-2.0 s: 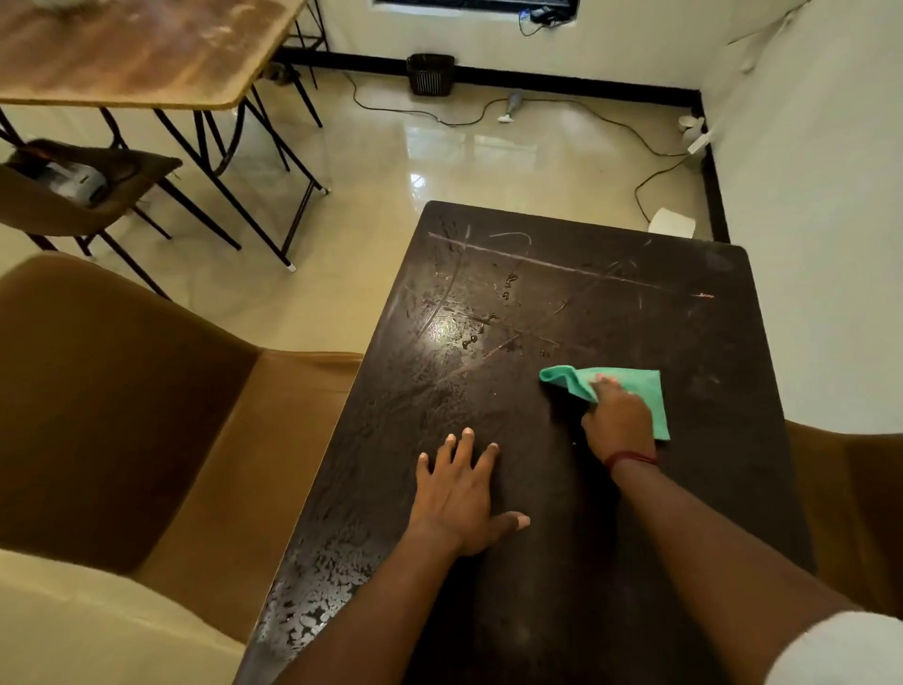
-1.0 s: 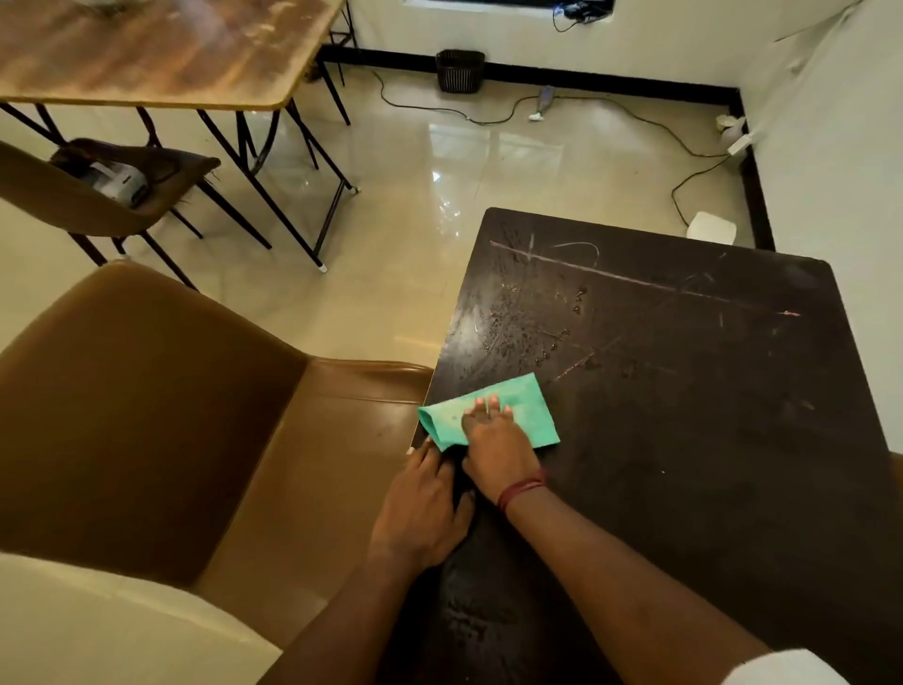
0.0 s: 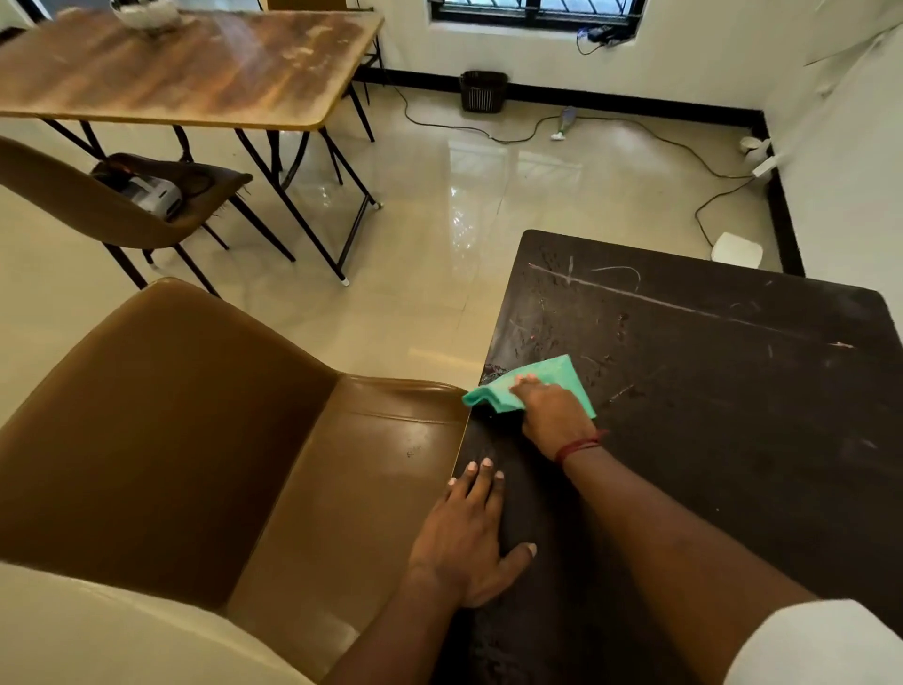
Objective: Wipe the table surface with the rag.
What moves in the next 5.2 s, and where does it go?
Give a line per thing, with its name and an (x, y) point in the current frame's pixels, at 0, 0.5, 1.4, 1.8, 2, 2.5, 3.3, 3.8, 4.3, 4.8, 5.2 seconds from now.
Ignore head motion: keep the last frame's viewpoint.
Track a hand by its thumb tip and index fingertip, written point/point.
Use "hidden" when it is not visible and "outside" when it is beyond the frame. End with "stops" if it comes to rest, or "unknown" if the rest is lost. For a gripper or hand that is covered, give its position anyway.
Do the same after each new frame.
green folded rag: (536, 388) (645, 432) (838, 565) (626, 511) (566, 481) (500, 463) outside outside outside outside outside
left hand: (534, 539)/(502, 463) (537, 538)/(502, 464) (542, 544)/(501, 470) (514, 545)/(497, 477) (484, 538)/(471, 477) (439, 537)/(429, 480) outside/(423, 640) outside outside outside outside
right hand: (532, 411)/(515, 379) (641, 471)/(619, 429) (781, 550)/(786, 531) (577, 496)/(601, 486) (519, 469)/(544, 457) (473, 485)/(470, 443) outside outside outside outside outside

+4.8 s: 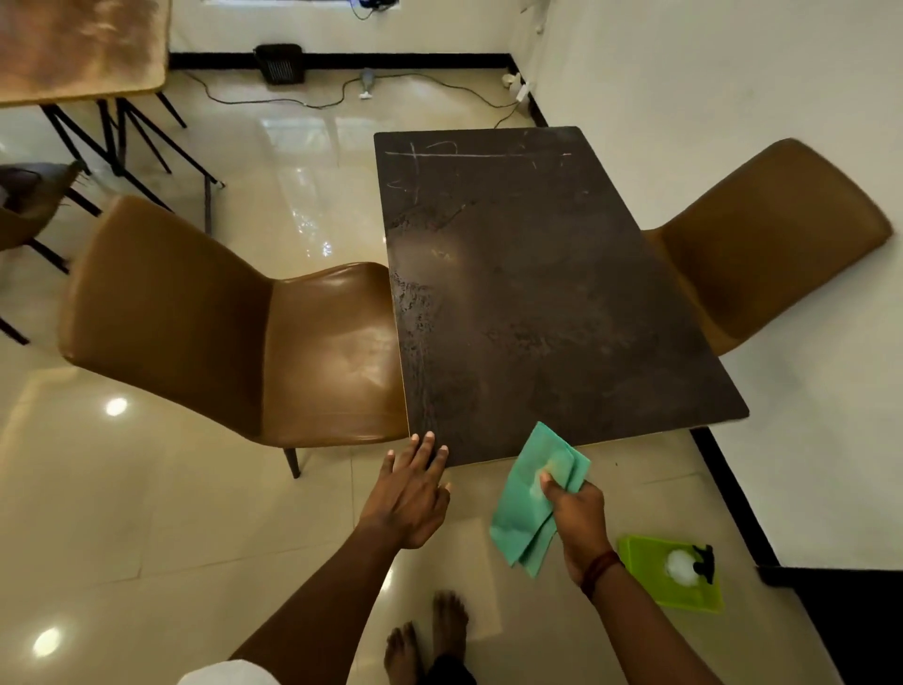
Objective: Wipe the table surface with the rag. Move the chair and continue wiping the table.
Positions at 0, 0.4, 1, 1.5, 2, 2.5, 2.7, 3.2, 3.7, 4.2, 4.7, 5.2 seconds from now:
green folded rag: (538, 496) (442, 450) (127, 346) (115, 236) (200, 203) (197, 166) (208, 155) (340, 112) (425, 90) (480, 80) (546, 102) (553, 147)
left hand: (447, 483)/(441, 442) (380, 447)/(374, 404) (77, 355)/(85, 318) (34, 249)/(43, 206) (159, 178)/(191, 152) (204, 132)/(238, 119) (222, 108)/(254, 97) (324, 77)/(354, 70) (414, 86)/(442, 84) (480, 70)/(504, 74) (529, 91)/(552, 100) (554, 121)/(573, 132)
right hand: (540, 475)/(538, 475) (445, 432)/(447, 420) (120, 335)/(130, 323) (105, 223)/(122, 226) (199, 190)/(209, 202) (203, 152)/(215, 168) (214, 142)/(222, 160) (344, 101)/(350, 120) (416, 85)/(422, 98) (460, 77)/(476, 84) (531, 101)/(549, 107) (555, 141)/(570, 153)

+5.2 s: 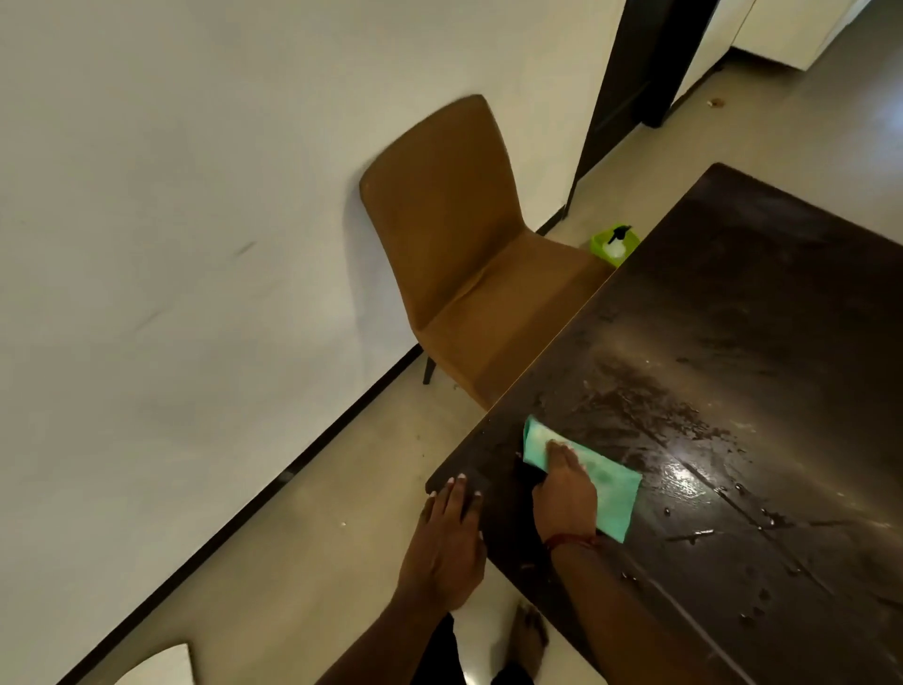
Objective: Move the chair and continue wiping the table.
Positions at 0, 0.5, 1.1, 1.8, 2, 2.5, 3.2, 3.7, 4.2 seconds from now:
green folded rag: (581, 476) (576, 433) (483, 461) (542, 481) (516, 511) (625, 532) (605, 612) (630, 638) (660, 669)
left hand: (484, 530)/(478, 482) (471, 531)/(476, 494) (452, 542)/(456, 523) (415, 522)/(423, 495) (428, 544)/(435, 496) (494, 559)/(502, 502) (519, 586)/(527, 523) (528, 611)/(538, 548) (552, 631)/(558, 565)
right hand: (552, 486)/(560, 444) (554, 444)/(551, 407) (462, 493)/(446, 463) (518, 495)/(512, 456) (513, 551)/(492, 531) (619, 573)/(591, 538) (582, 660)/(565, 628) outside/(585, 658) outside/(617, 674)

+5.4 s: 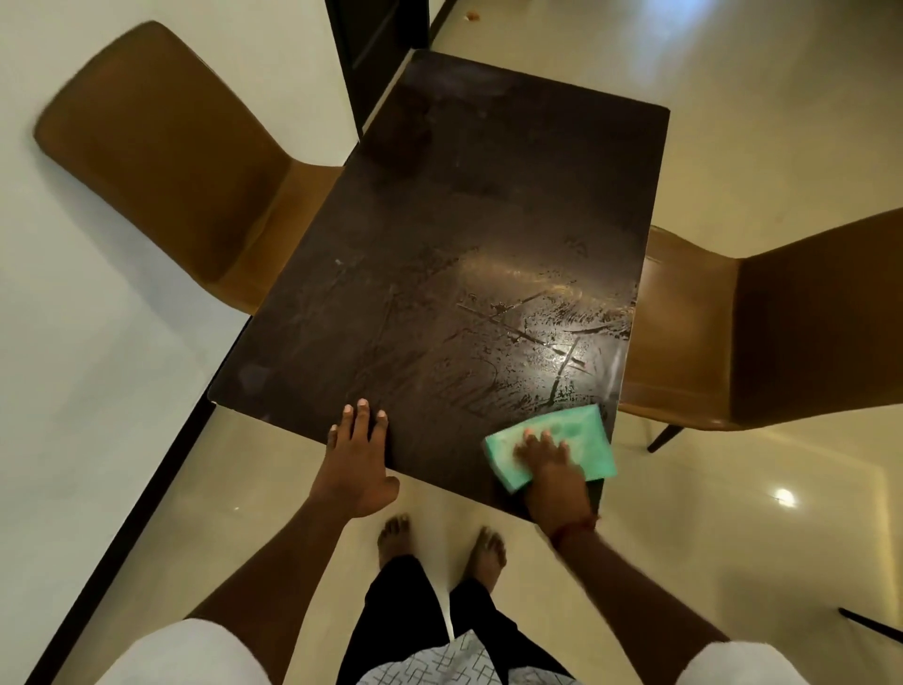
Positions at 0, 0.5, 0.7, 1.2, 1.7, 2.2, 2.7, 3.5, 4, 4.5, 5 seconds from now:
green folded rag: (552, 446) (558, 503) (619, 483) (633, 419) (633, 380) (614, 362) (589, 351) (529, 336) (468, 337) (455, 312) (414, 298)
left hand: (395, 475)/(380, 408) (397, 475)/(380, 408) (397, 475)/(380, 406) (396, 470)/(381, 405) (396, 442)/(380, 402) (391, 408)/(367, 371) (392, 418)/(372, 367) (381, 415)/(370, 369) (336, 368)/(333, 333) (289, 350)/(287, 322) (291, 370)/(286, 323)
right hand: (528, 483)/(514, 455) (550, 539)/(524, 518) (607, 518)/(586, 484) (612, 447)/(599, 418) (603, 400)/(590, 377) (584, 389)/(576, 360) (559, 375)/(554, 345) (522, 357)/(501, 344) (467, 353)/(452, 329) (449, 337)/(434, 303) (403, 316)/(396, 287)

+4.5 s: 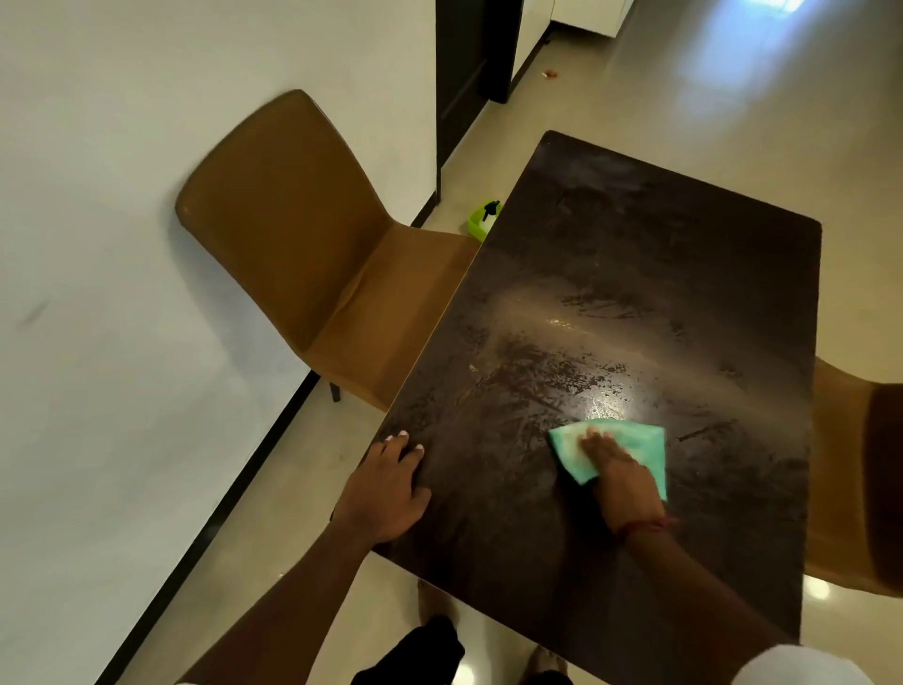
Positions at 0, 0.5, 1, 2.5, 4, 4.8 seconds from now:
green folded rag: (612, 453) (566, 431) (526, 408) (480, 370) (474, 335) (499, 313)
left hand: (429, 483)/(420, 439) (427, 505)/(419, 441) (429, 510)/(420, 440) (442, 489)/(422, 431) (467, 439)/(443, 378) (464, 442)/(442, 380)
right hand: (603, 482)/(586, 437) (551, 449)/(542, 412) (502, 419)/(496, 388) (459, 375)/(452, 357) (468, 351)/(442, 335) (480, 329)/(468, 305)

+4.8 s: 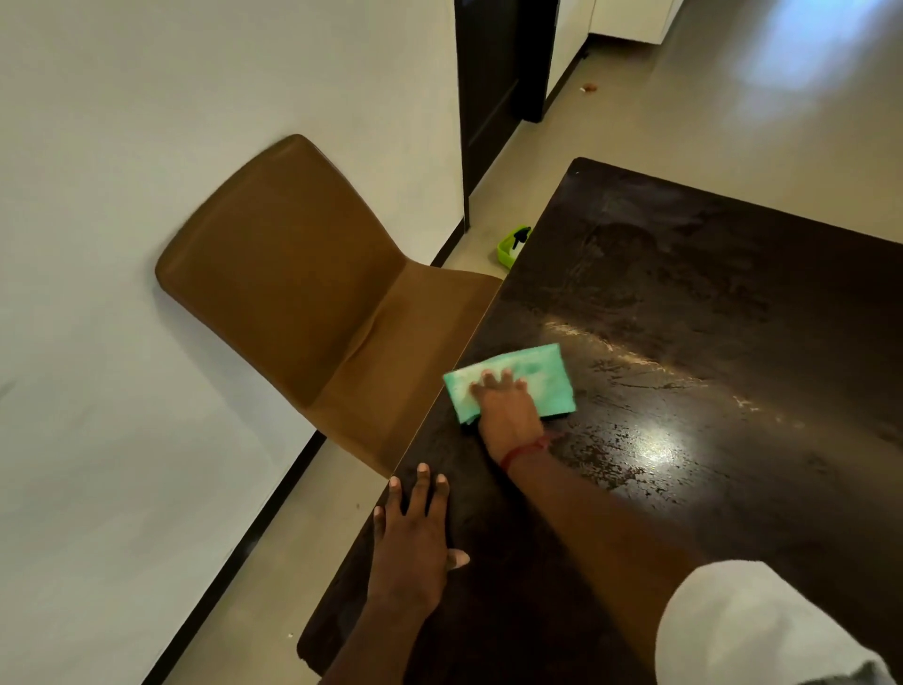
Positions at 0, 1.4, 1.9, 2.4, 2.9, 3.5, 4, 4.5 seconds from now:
green folded rag: (511, 383) (659, 546) (705, 594) (775, 627) (892, 632) (877, 520) (790, 454) (654, 391)
left hand: (465, 551)/(440, 469) (535, 531)/(518, 443) (532, 531)/(516, 442) (531, 531)/(515, 442) (535, 536)/(519, 438) (539, 508)/(534, 415) stops
right hand: (487, 403)/(475, 372) (652, 603)/(623, 556) (701, 631)/(668, 598) (768, 676)/(740, 635) outside/(852, 621) (851, 545)/(842, 498) (772, 467)/(762, 421) (646, 404)/(624, 366)

